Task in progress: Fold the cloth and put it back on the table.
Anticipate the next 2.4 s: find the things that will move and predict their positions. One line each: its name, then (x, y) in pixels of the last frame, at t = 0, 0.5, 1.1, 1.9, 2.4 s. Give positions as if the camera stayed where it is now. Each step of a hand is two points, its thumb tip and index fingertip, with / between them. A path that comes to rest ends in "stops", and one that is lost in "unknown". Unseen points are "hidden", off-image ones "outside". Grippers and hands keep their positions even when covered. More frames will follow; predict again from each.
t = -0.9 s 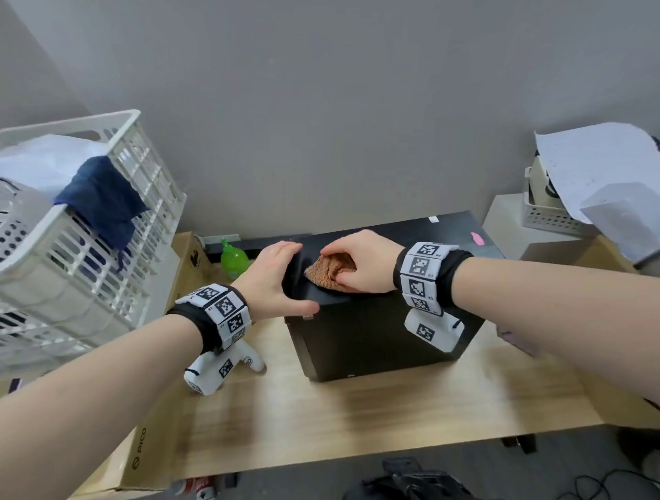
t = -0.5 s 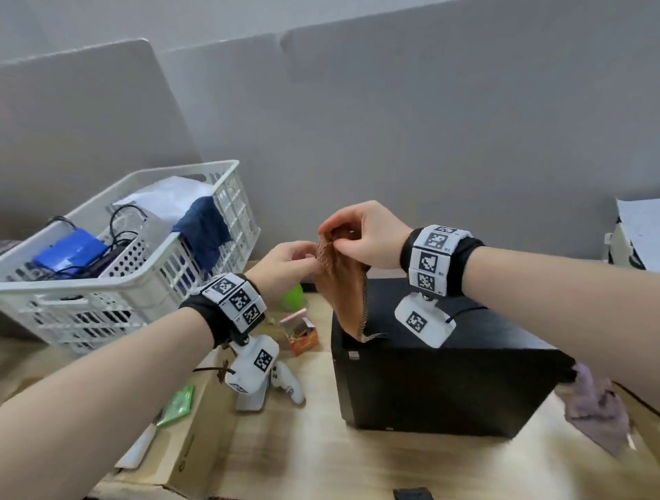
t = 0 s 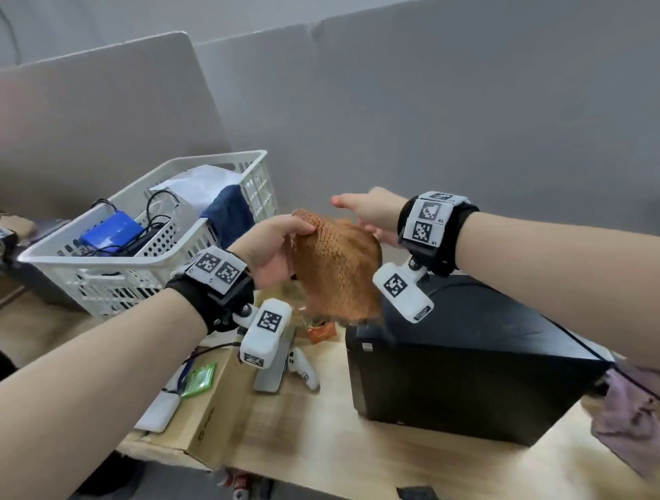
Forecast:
orange-brown knitted cloth: (336, 267) (309, 272) (306, 290) (268, 294) (269, 402)
left hand: (314, 233)/(327, 229) (293, 245)/(303, 241) (278, 277)/(277, 284) (252, 299)/(254, 279) (256, 404)/(251, 402)
right hand: (325, 198)/(357, 202) (320, 246)/(319, 236) (317, 266)/(321, 267) (283, 294)/(286, 285) (290, 397)/(292, 396)

